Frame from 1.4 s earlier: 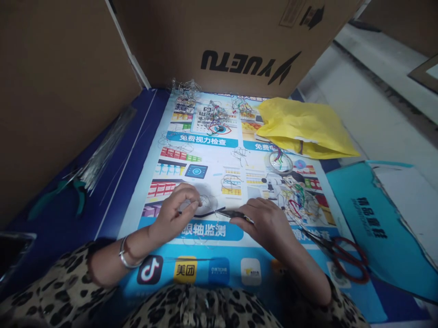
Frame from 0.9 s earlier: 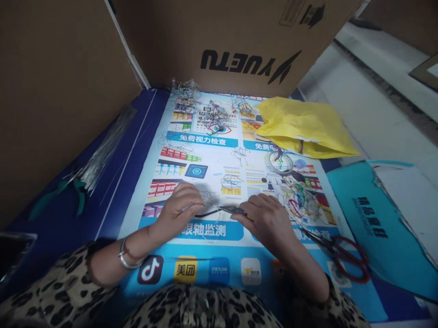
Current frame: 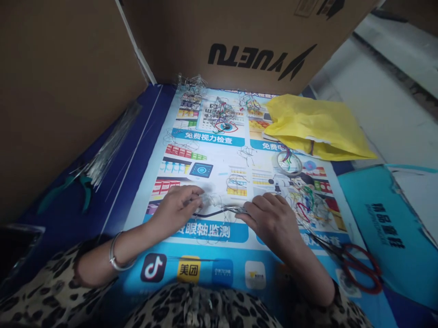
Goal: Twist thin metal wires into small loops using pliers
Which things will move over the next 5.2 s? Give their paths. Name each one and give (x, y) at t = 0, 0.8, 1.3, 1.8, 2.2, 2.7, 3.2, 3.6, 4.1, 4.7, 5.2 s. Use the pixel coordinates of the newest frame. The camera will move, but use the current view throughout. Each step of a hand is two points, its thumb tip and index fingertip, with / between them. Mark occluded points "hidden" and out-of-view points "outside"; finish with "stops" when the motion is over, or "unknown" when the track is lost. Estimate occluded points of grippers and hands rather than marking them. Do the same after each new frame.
dark needle-nose pliers: (240, 210) (238, 212) (233, 214) (232, 215) (232, 214) (231, 215) stops
left hand: (199, 200)/(203, 195) (206, 206)/(213, 206) (209, 208)/(213, 211) (210, 209)/(212, 211) (208, 211)/(211, 212) (210, 210)/(211, 213) (209, 211)/(210, 215) (208, 211)/(209, 216) (209, 215)/(209, 216) (208, 211)/(208, 215) (207, 210)/(207, 216)
right hand: (239, 214)/(249, 215) (236, 216)/(245, 215) (231, 218)/(242, 217) (230, 220)/(242, 219) (231, 220)/(242, 217) (229, 220)/(240, 218) stops

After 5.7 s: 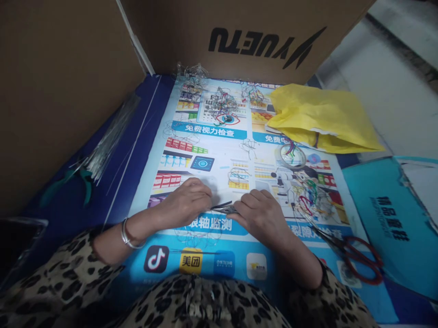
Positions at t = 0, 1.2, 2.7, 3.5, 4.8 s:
left hand: (208, 205)/(211, 210) (208, 205)/(212, 208) (206, 202)/(208, 204) (204, 201)/(207, 200) (205, 199)/(202, 205)

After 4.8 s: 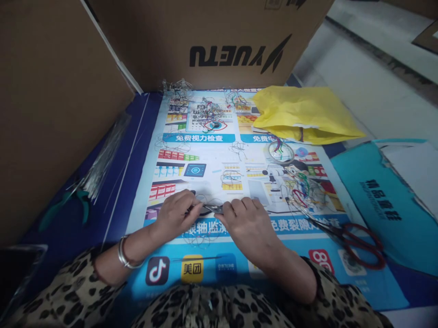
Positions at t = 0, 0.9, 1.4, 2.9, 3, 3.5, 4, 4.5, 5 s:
dark needle-nose pliers: (221, 210) (223, 210) (219, 210) (218, 211) (219, 211) (220, 212) (244, 192) (253, 187) (251, 187)
left hand: (199, 204)/(197, 210) (196, 203)/(191, 212) (196, 205)/(192, 214) (197, 207)/(196, 214) (198, 207)/(197, 212) (199, 210)/(199, 213) (190, 197)/(191, 202) (193, 195)/(194, 195) (194, 196)/(195, 194)
right hand: (218, 216)/(227, 212) (218, 215)/(227, 209) (215, 217)/(225, 211) (215, 218)/(226, 215) (216, 217)/(226, 216) (216, 219)/(228, 217) (242, 196)/(250, 197) (252, 190)/(262, 193) (249, 190)/(258, 193)

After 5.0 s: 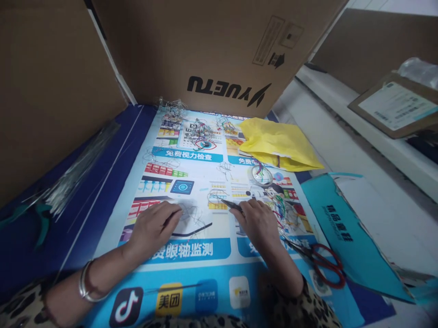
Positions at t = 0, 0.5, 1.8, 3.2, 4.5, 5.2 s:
dark needle-nose pliers: (235, 207) (237, 206) (227, 213) (212, 217) (206, 228) (204, 228)
left hand: (179, 214)/(181, 212) (179, 215)/(181, 213) (176, 212)/(180, 206) (178, 214)/(178, 222) (183, 221)/(186, 222) (185, 222)/(188, 225)
right hand: (233, 210)/(242, 213) (235, 209)/(243, 212) (226, 217)/(231, 215) (209, 221)/(214, 217) (199, 233)/(208, 231) (197, 233)/(205, 232)

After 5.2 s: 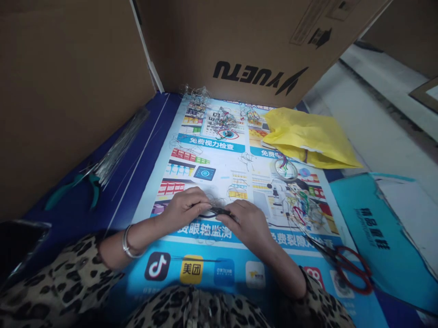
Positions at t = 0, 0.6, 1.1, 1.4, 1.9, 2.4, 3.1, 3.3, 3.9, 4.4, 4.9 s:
dark needle-nose pliers: (225, 212) (232, 207) (230, 206) (229, 207) (229, 206) (227, 207) (226, 208) stops
left hand: (210, 204)/(211, 207) (205, 201)/(210, 194) (200, 199)/(205, 194) (202, 198)/(206, 194) (207, 198)/(212, 192) (206, 199)/(213, 193) (205, 199)/(212, 195) (203, 200)/(213, 198) (209, 205)/(217, 201) (207, 203)/(214, 203) (208, 205)/(213, 206)
right hand: (218, 216)/(225, 216) (228, 209)/(233, 208) (226, 209)/(231, 209) (226, 210)/(230, 209) (226, 209)/(230, 208) (223, 210)/(229, 208) (222, 212)/(229, 210) stops

